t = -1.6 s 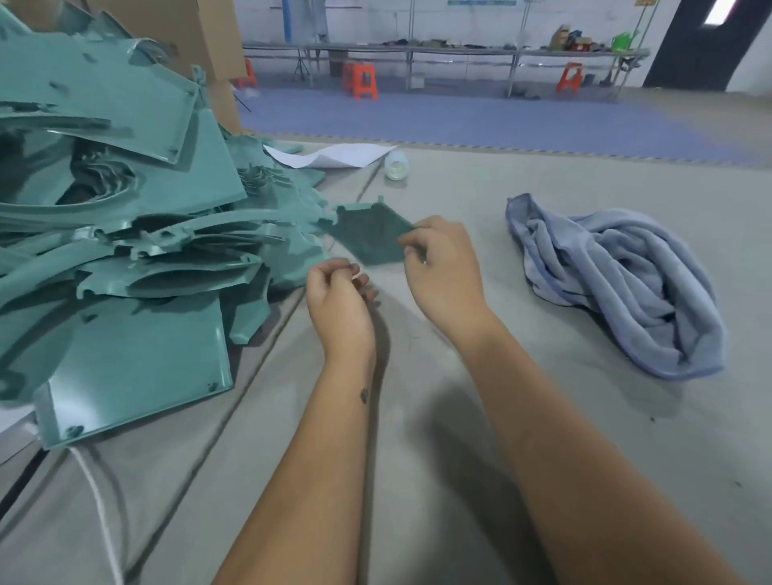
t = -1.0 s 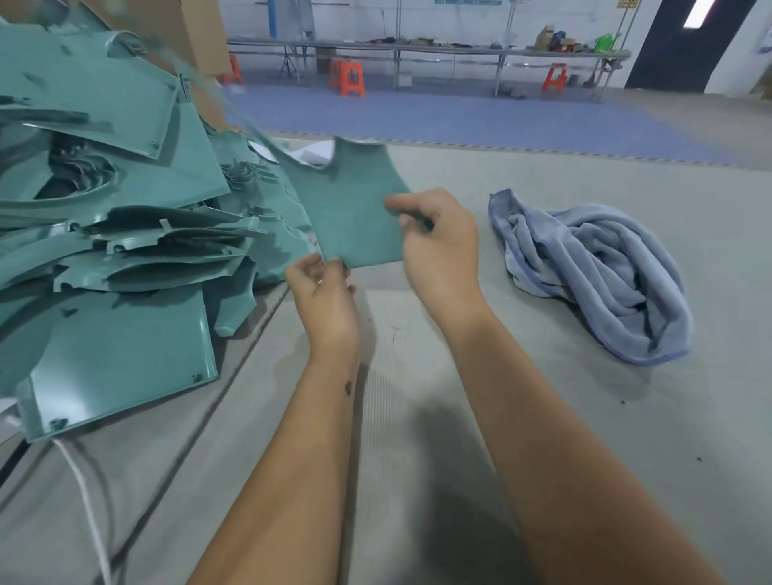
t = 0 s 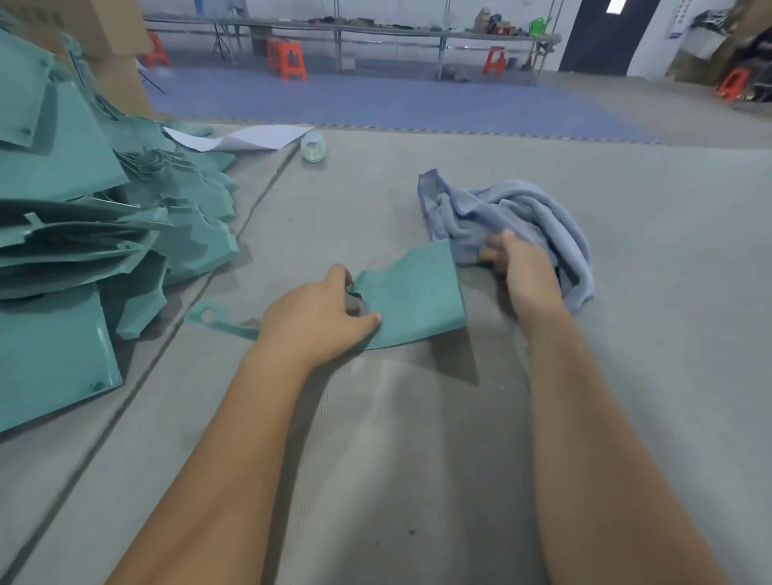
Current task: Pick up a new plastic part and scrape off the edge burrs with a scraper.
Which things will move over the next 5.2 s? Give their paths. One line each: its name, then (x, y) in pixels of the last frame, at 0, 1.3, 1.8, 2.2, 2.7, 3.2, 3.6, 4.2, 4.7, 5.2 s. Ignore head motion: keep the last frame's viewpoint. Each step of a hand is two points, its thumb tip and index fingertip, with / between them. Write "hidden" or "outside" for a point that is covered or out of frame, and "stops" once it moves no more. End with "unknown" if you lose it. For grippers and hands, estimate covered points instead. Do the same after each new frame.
teal plastic panel with a long thin arm: (408, 297) (373, 238) (308, 217) (313, 219) (342, 220) (368, 203) (393, 208) (410, 211) (417, 221) (400, 214)
yellow-handled scraper blade: hidden (459, 261) (464, 247) (436, 249) (429, 242) (436, 239) (402, 268) (416, 259) (451, 243) (407, 238)
left hand: (375, 308)/(343, 282) (381, 315)/(387, 279) (349, 274)/(335, 243) (353, 262)/(360, 271) (360, 280)/(371, 278) (352, 251)/(373, 264) (363, 264)/(345, 292) (373, 274)/(339, 301) (361, 280)/(318, 307) (379, 289)/(353, 294)
right hand: (505, 233)/(477, 245) (461, 264)/(452, 232) (467, 261)/(463, 235) (424, 272)/(425, 269) (441, 235)/(395, 266) (448, 235)/(428, 249) (404, 256)/(404, 273) (425, 248)/(419, 270) (459, 242)/(458, 263) (409, 237)/(402, 247)

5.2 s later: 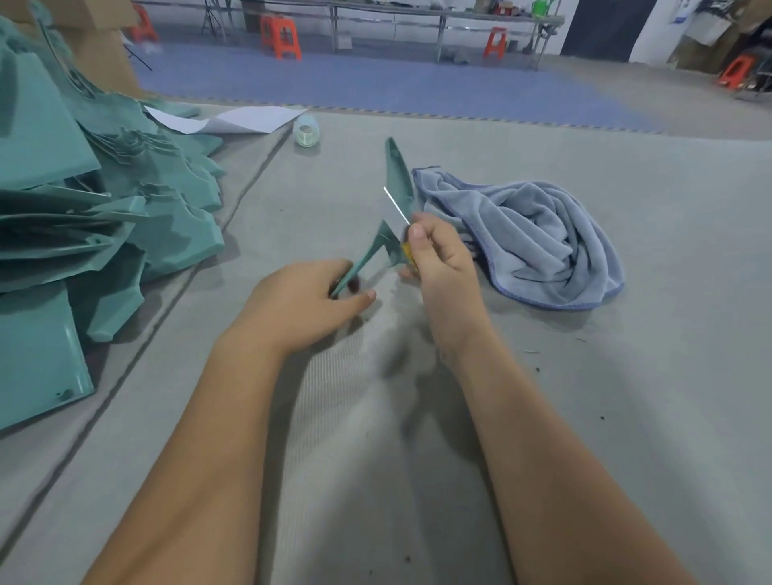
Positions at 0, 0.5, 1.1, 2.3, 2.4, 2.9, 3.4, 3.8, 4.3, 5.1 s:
yellow-handled scraper blade: (404, 234) (378, 260) (379, 255) (428, 216) (431, 219) (406, 224) (378, 246) (396, 231) (394, 230) (363, 244)
left hand: (374, 288)/(346, 292) (359, 251)/(353, 264) (356, 259)/(357, 283) (353, 251)/(350, 283) (353, 250)/(351, 283) (352, 250)/(346, 285) (351, 253)/(345, 278) (359, 253)/(367, 244) (358, 250)/(364, 242) (347, 247)/(338, 254)
right hand: (407, 232)/(399, 244) (385, 247)/(388, 274) (386, 244)/(389, 271) (396, 226)/(401, 229) (399, 229)/(405, 230) (379, 234)/(383, 238) (381, 243)/(388, 274) (400, 224)/(406, 257) (408, 217)/(415, 254) (373, 243)/(364, 262)

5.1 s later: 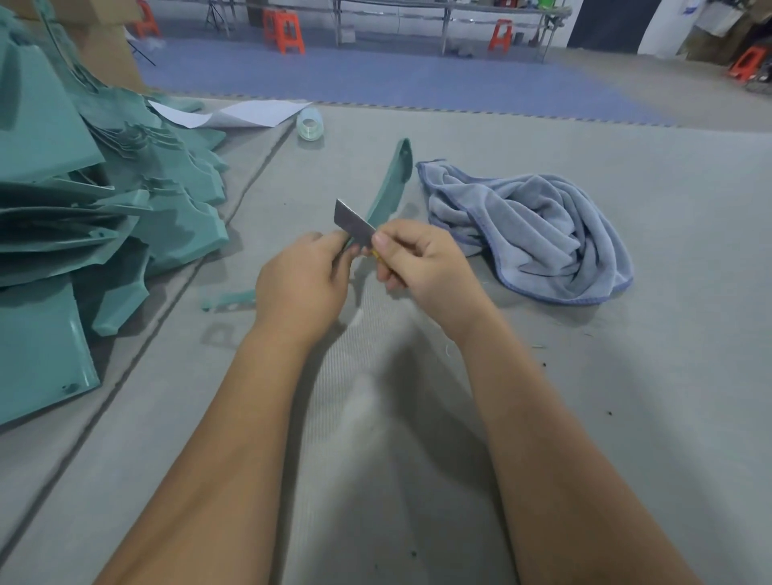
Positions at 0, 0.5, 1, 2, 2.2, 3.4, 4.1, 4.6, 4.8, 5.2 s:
teal plastic panel with a long thin arm: (388, 199) (394, 204) (389, 204) (381, 231) (402, 220) (403, 226) (397, 232) (397, 235) (403, 231) (402, 217)
yellow-handled scraper blade: (369, 238) (384, 250) (380, 246) (428, 226) (387, 235) (382, 230) (418, 206) (418, 202) (438, 182) (380, 249)
left hand: (352, 241)/(343, 248) (359, 246)/(349, 269) (354, 245)/(347, 275) (347, 256)/(338, 270) (357, 240)/(343, 269) (364, 258)/(334, 286) (362, 245)/(333, 281) (362, 251)/(332, 287) (361, 253)/(334, 287) (361, 248)/(341, 281)
right hand: (379, 236)/(370, 256) (390, 242)/(393, 269) (390, 236)/(394, 265) (432, 208)/(422, 231) (398, 229)/(392, 257) (392, 221)/(400, 261) (431, 201)/(429, 238) (429, 192)/(431, 228) (450, 180)/(446, 221) (386, 238)/(400, 271)

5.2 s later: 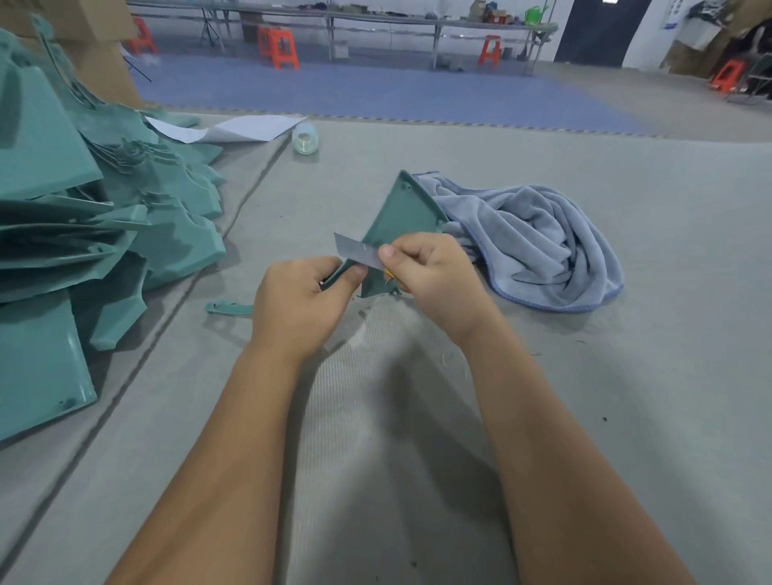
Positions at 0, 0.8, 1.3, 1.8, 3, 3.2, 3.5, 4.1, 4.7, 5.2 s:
teal plastic panel with a long thin arm: (398, 229) (393, 243) (391, 244) (387, 249) (390, 266) (390, 265) (393, 266) (394, 267) (396, 264) (404, 240)
yellow-handled scraper blade: (376, 261) (421, 200) (409, 199) (393, 223) (412, 218) (389, 233) (407, 207) (391, 227) (423, 200) (492, 195)
left hand: (358, 260)/(338, 293) (354, 262)/(327, 300) (354, 264)/(329, 299) (356, 268)/(328, 295) (350, 254)/(313, 297) (350, 254)/(318, 294) (350, 253)/(320, 293) (352, 253)/(328, 293) (353, 252)/(337, 297) (370, 265)/(353, 281)
right hand: (383, 250)/(397, 283) (432, 190)/(432, 224) (417, 192)/(425, 225) (402, 212)/(394, 238) (420, 209)/(437, 244) (398, 217)/(413, 256) (415, 198)/(432, 234) (399, 219)/(411, 241) (437, 187)/(460, 218) (442, 177)/(459, 209)

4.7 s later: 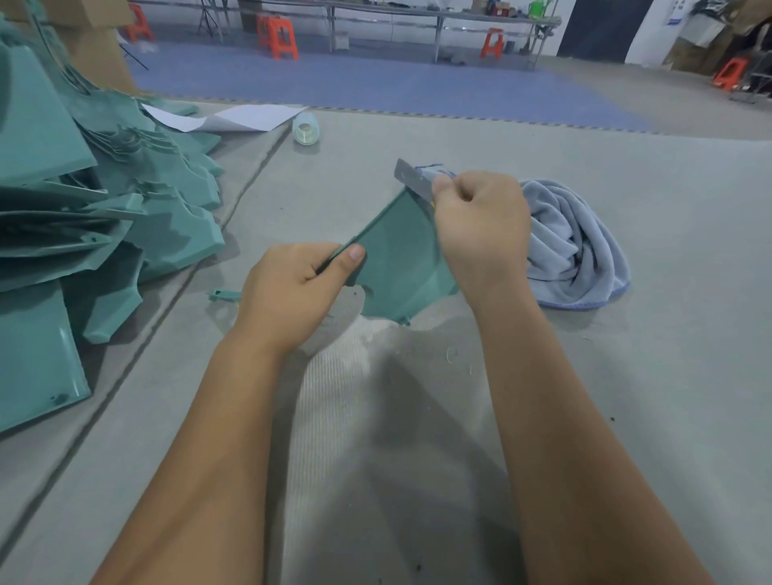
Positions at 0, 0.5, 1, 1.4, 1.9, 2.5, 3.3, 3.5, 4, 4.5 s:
teal plastic panel with a long thin arm: (399, 257) (407, 233) (406, 226) (408, 221) (401, 227) (401, 227) (398, 223) (398, 221) (392, 232) (419, 247)
yellow-handled scraper blade: (428, 192) (499, 187) (446, 217) (457, 171) (430, 184) (426, 185) (399, 217) (392, 225) (403, 238) (487, 232)
left hand: (355, 244)/(338, 291) (371, 258)/(354, 275) (374, 260)/(364, 283) (365, 249)/(347, 282) (363, 251)/(341, 283) (362, 250)/(340, 286) (363, 249)/(339, 289) (363, 258)/(345, 294) (372, 276)/(369, 254) (380, 285)/(378, 251)
right hand: (443, 178)/(467, 210) (448, 167)/(465, 202) (384, 224)/(438, 241) (460, 176)/(456, 200) (438, 179)/(423, 191) (433, 185)/(421, 203) (410, 214)/(400, 232) (402, 224)/(393, 238) (405, 217)/(398, 233) (456, 214)/(444, 217)

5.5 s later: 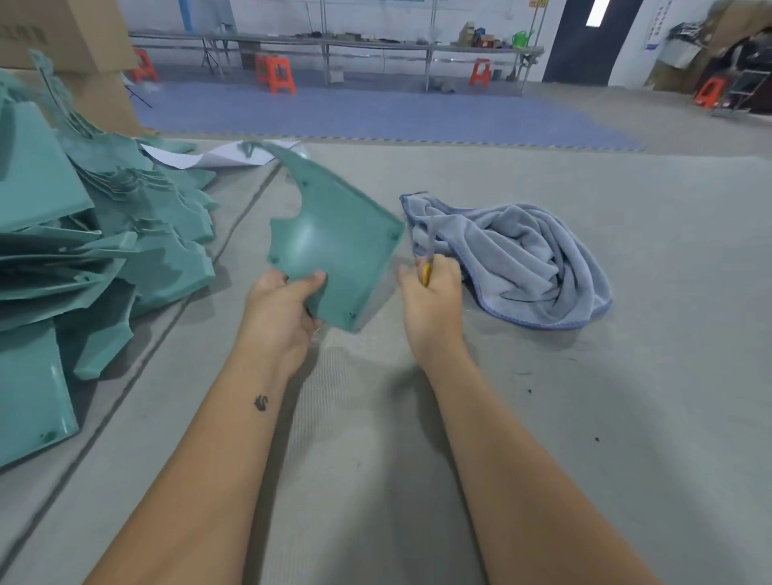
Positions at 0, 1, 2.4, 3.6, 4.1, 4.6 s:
yellow-handled scraper blade: (428, 257) (407, 274) (369, 286) (359, 296) (377, 286) (358, 304)
left hand: (322, 275)/(323, 253) (314, 285)/(322, 279) (312, 278)/(329, 276) stops
right hand: (406, 270)/(422, 282) (407, 262)/(386, 289) (374, 288)/(379, 311) (368, 297)/(372, 319) (381, 288)/(386, 307) (365, 300)/(368, 322)

